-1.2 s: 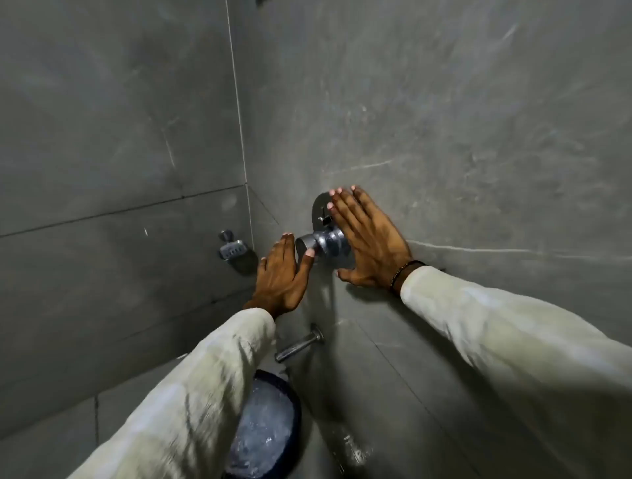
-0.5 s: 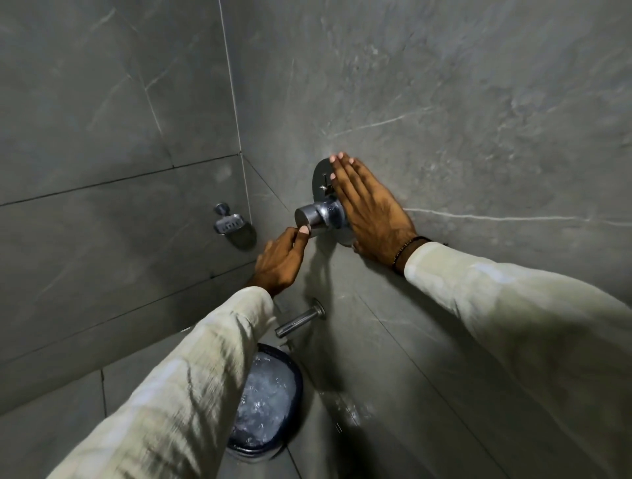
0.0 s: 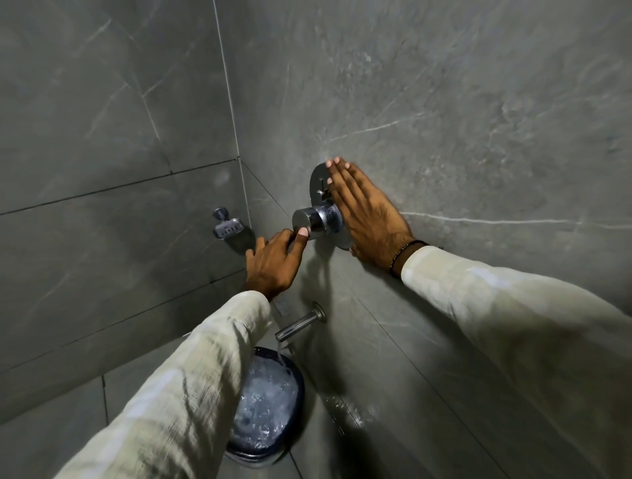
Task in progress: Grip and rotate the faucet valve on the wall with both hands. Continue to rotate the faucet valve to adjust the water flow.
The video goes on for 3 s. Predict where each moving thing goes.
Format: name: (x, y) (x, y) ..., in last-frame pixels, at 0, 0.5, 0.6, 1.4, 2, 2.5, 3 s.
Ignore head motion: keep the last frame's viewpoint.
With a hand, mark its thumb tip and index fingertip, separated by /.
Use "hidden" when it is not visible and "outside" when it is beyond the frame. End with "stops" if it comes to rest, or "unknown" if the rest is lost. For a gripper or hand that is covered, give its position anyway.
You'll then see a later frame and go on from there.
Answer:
left hand: (302, 228)/(299, 248) (302, 228)/(297, 247) (302, 226)/(297, 247) (307, 205)/(299, 210) (325, 192)/(321, 190) (322, 190)/(316, 186) (330, 195)/(320, 191)

